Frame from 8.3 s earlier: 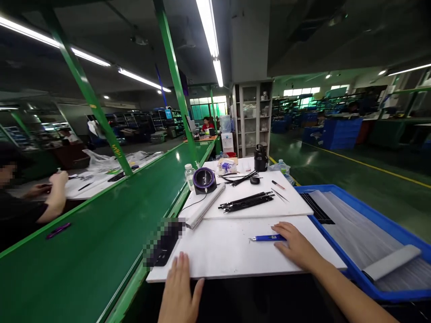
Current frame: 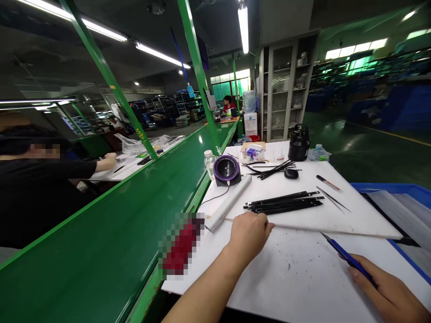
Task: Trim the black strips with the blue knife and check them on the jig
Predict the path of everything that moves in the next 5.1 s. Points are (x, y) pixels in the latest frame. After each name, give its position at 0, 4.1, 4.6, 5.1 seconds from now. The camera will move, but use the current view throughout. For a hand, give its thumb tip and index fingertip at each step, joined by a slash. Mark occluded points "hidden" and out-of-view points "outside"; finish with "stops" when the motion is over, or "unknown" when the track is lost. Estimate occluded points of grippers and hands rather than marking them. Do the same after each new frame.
thin black strip: hidden (229, 305) (221, 296) outside
left hand: (265, 222)/(262, 225) (231, 298)/(242, 319) (222, 289)/(229, 309) outside

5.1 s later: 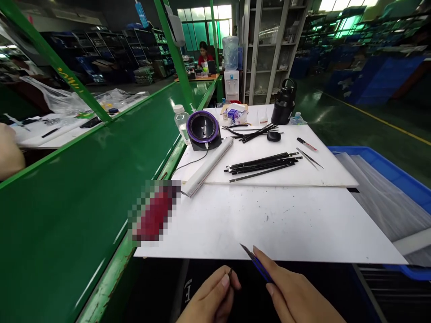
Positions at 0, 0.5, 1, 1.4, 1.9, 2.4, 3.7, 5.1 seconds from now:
blue utility knife: (260, 266) (238, 256) (237, 256) (236, 255) (239, 256) (261, 267) hidden hidden
thin black strip: (229, 275) (236, 261) stops
left hand: (232, 275)/(238, 294) (235, 258)/(239, 278) (234, 257)/(234, 278) (234, 254)/(233, 279) (239, 254)/(235, 279) (240, 252)/(234, 279) (242, 253)/(234, 280) (236, 253)/(232, 281)
right hand: (268, 287)/(250, 251) (268, 292)/(241, 255) stops

